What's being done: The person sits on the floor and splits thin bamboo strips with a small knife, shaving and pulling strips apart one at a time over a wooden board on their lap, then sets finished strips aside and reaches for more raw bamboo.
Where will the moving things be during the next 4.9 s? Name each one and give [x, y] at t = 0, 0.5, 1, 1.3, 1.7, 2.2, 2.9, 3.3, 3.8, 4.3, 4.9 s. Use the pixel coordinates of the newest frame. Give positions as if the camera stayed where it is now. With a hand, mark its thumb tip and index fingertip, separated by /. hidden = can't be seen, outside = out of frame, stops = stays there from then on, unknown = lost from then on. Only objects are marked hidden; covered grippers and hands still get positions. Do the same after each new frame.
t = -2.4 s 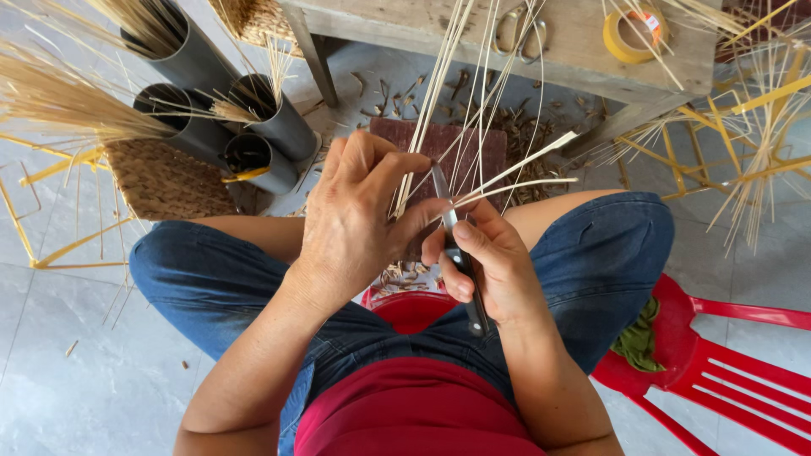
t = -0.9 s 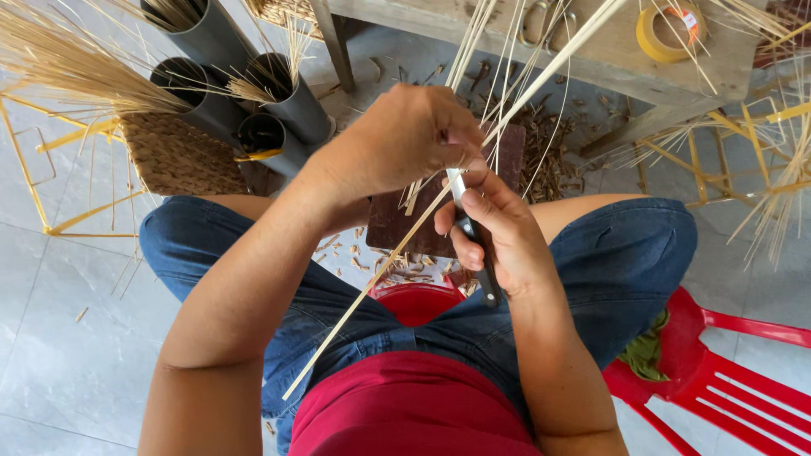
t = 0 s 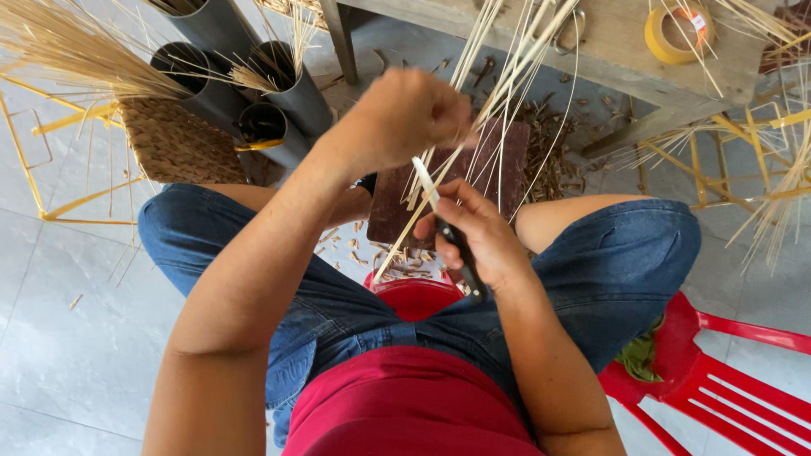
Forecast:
small black-handled knife: [446, 228] [433, 236] [441, 248] [458, 229] [468, 224] [474, 219] hidden hidden hidden [532, 167] [520, 166]
long flat bamboo strip: [479, 124] [464, 102] [376, 42] [410, 81] [463, 121] [482, 143] [512, 119] [513, 117] [517, 115] [530, 117] [525, 117]
thin bamboo strip: hidden hidden hidden hidden hidden [468, 134] [498, 133] [500, 131] [502, 134] [509, 112] [509, 112]
left hand: [462, 133]/[456, 133] [459, 122]/[453, 121] outside [414, 94]/[417, 90] [463, 140]/[469, 130] [466, 151]/[473, 135] [489, 166]/[485, 156] [486, 162]/[490, 145] [494, 170]/[497, 153] [468, 143]/[465, 127] [491, 127]/[478, 121]
right hand: [443, 201]/[437, 200] [428, 211]/[422, 210] [436, 208]/[423, 210] [442, 204]/[432, 196] [449, 200]/[443, 204] [461, 194]/[458, 196] [492, 174]/[489, 169] [498, 172]/[494, 164] [500, 160]/[496, 161] [517, 151]/[524, 146] [507, 149]/[515, 143]

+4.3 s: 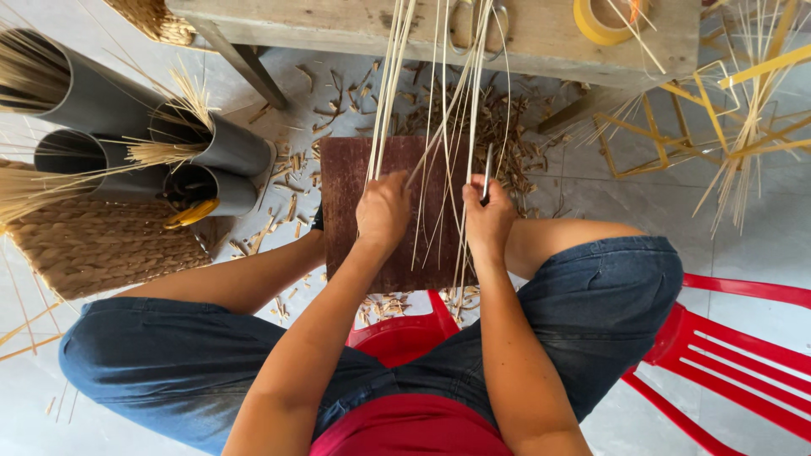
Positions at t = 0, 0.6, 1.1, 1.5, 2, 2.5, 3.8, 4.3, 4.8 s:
small black-handled knife: [485, 193] [473, 193] [475, 196] [464, 194] [473, 185] [481, 178] [460, 212] [427, 245] [500, 241]
long flat bamboo strip: [473, 139] [467, 140] [465, 142] [454, 137] [453, 140] [465, 134] [450, 137] [261, 151] [131, 301]
left hand: [413, 181]/[406, 164] [432, 162]/[418, 155] [449, 178]/[439, 180] [450, 166]/[444, 173] [446, 166]/[444, 175] [446, 166]/[446, 177] [446, 168]/[453, 150] [270, 183]/[261, 170] [90, 310]/[68, 310]
right hand: [466, 179]/[473, 170] [455, 178]/[463, 168] [456, 179]/[459, 173] [445, 176]/[446, 175] [456, 158]/[459, 152] [454, 153]/[457, 152] [433, 196]/[429, 201] [404, 253]/[402, 253] [471, 235]/[471, 235]

